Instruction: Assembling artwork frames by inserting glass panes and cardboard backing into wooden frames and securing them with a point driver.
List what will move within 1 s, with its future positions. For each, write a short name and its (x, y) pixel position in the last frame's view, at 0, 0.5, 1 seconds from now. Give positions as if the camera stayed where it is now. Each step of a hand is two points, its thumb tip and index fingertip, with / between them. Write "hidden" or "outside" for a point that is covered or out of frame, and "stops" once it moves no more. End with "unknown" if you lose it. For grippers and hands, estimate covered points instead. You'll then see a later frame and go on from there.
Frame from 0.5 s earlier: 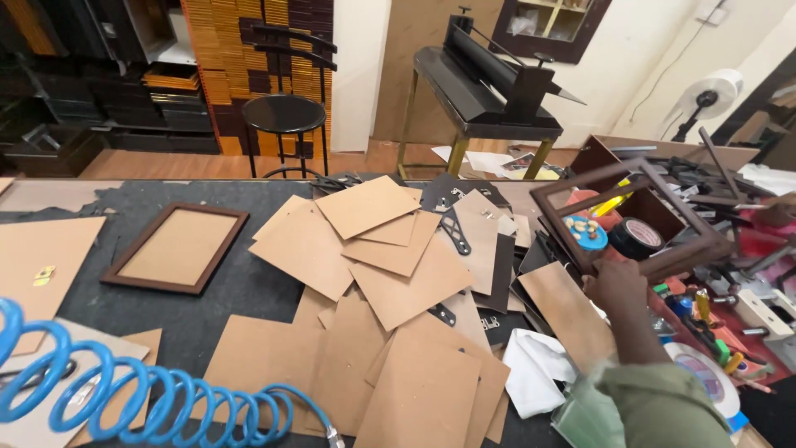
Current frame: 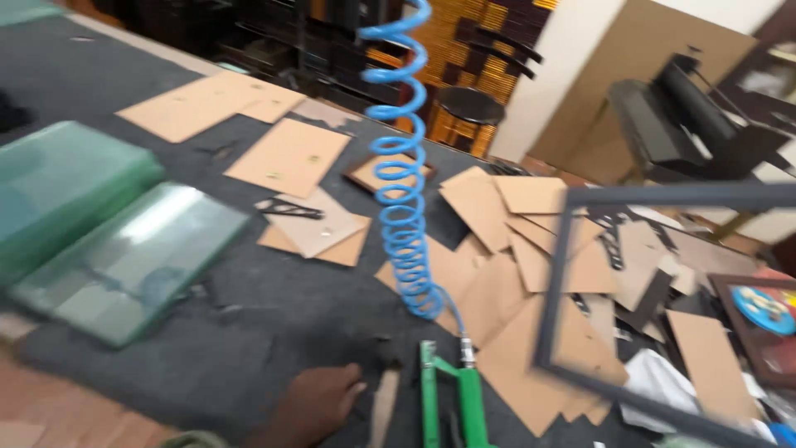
dark grey picture frame: (563, 328) (316, 366) (288, 370)
left hand: (359, 394)/(344, 389) outside (100, 335)/(24, 334)

